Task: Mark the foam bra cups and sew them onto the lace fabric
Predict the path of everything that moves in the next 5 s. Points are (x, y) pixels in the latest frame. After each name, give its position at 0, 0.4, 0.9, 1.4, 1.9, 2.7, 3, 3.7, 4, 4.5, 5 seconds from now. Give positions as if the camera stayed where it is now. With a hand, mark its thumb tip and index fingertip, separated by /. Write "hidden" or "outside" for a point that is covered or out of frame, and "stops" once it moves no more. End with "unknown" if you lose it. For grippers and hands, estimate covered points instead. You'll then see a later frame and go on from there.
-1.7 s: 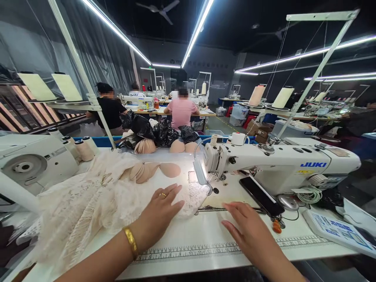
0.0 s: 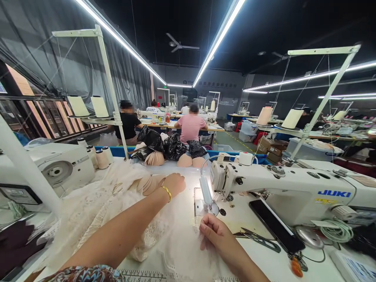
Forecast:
beige foam bra cup: (178, 182) (185, 205) (192, 263) (198, 212) (203, 218) (209, 216) (209, 216) (207, 213) (207, 207) stops
cream lace fabric piece: (188, 247) (191, 253) (195, 263) (197, 217) (200, 225) (204, 223) (205, 224) (189, 202) (186, 194) (187, 193) (197, 200)
left hand: (188, 183)/(185, 179) (173, 198)/(175, 200) (170, 279)/(191, 256) (180, 208)/(180, 212) (193, 222)/(198, 229) (198, 217)/(200, 225) (199, 216)/(200, 224) (206, 213)/(207, 216) (206, 210)/(208, 210) (205, 207)/(207, 211) (201, 206)/(202, 209)
right hand: (199, 222)/(204, 233) (202, 219)/(201, 228) (198, 234)/(201, 233) (220, 222)/(213, 221) (211, 222)/(203, 229) (214, 223)/(215, 232) (217, 219)/(218, 229) (217, 219)/(213, 220) (217, 219)/(213, 219) (217, 219)/(213, 222) (217, 220)/(212, 219)

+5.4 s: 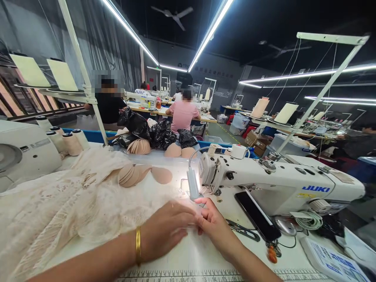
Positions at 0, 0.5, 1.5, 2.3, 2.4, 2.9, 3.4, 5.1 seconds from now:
beige foam bra cup: (193, 213) (190, 269) (197, 254) (200, 242) (199, 239) (196, 226) (199, 219) (195, 205)
cream lace fabric piece: (188, 210) (179, 239) (185, 240) (185, 226) (192, 253) (195, 246) (200, 242) (196, 222)
left hand: (186, 231)/(193, 227) (191, 242)/(197, 234) (191, 229)/(193, 225) (193, 231)/(199, 236) outside (174, 236)/(186, 242) (188, 236)/(189, 238) unknown
right hand: (194, 213)/(194, 207) (206, 264)/(201, 241) (211, 249)/(214, 225) (204, 259)/(212, 214) (203, 248)/(197, 234) (208, 214)/(199, 223) (210, 211)/(198, 209) (215, 208)/(206, 207)

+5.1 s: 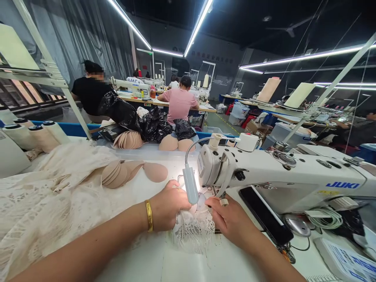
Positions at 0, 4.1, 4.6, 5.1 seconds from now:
beige foam bra cup: (194, 205) (191, 204) (194, 204) (188, 189)
cream lace fabric piece: (195, 226) (185, 195) (184, 191) (183, 183)
right hand: (217, 209)/(206, 207) (213, 203)/(208, 202) (206, 221)/(204, 230) (205, 211)/(198, 211)

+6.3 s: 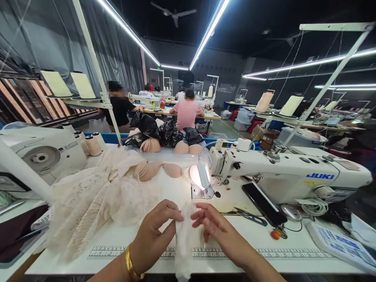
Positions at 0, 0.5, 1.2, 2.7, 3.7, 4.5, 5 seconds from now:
beige foam bra cup: (172, 170) (172, 170) (172, 170) (184, 232) (201, 199) (203, 198) (204, 196)
cream lace fabric piece: (184, 239) (186, 243) (185, 231) (195, 240) (196, 206) (197, 205) (195, 197)
left hand: (176, 220)/(184, 223) (192, 217)/(187, 210) (170, 183)/(165, 184) (193, 221)/(190, 211) (195, 200)/(192, 206) (198, 201)/(202, 204) unknown
right hand: (205, 217)/(194, 204) (196, 213)/(193, 206) (197, 202)/(197, 204) (206, 208)/(196, 199) (212, 202)/(202, 205) (212, 202)/(203, 204) (214, 200)/(206, 198)

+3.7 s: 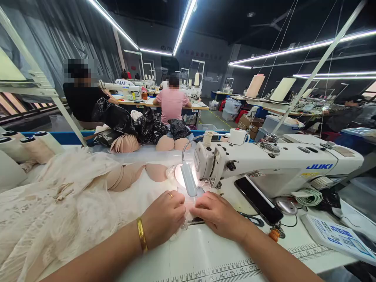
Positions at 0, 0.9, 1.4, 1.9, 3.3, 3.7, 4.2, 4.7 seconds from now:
beige foam bra cup: (188, 210) (190, 209) (192, 205) (192, 198) outside outside (192, 280) (195, 213)
cream lace fabric piece: (183, 218) (185, 217) (182, 206) (174, 190) (182, 255) (180, 259) (190, 267) (200, 242)
left hand: (182, 210)/(178, 218) (185, 212)/(190, 214) unknown
right hand: (202, 210)/(191, 215) (203, 211)/(192, 214) (205, 205)/(196, 204) (204, 205)/(198, 205) (213, 281)/(211, 235) (211, 280)/(210, 236) (209, 257)/(206, 217) (212, 205)/(198, 212)

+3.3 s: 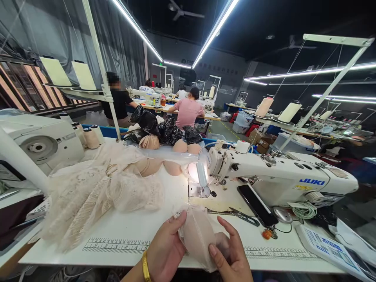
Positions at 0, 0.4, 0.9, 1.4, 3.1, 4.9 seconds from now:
beige foam bra cup: (200, 235) (198, 236) (200, 232) (201, 204) (201, 195) (201, 195)
cream lace fabric piece: (193, 223) (191, 224) (199, 230) (204, 225) (205, 211) (200, 195)
left hand: (191, 213)/(195, 210) (191, 212)/(198, 215) (208, 253)/(213, 247) (193, 214)/(195, 219) (190, 201)/(194, 205) unknown
right hand: (213, 242)/(214, 219) (212, 242)/(213, 220) (211, 233)/(212, 204) (216, 200)/(204, 203) (213, 203)/(204, 206) (200, 199)/(199, 188)

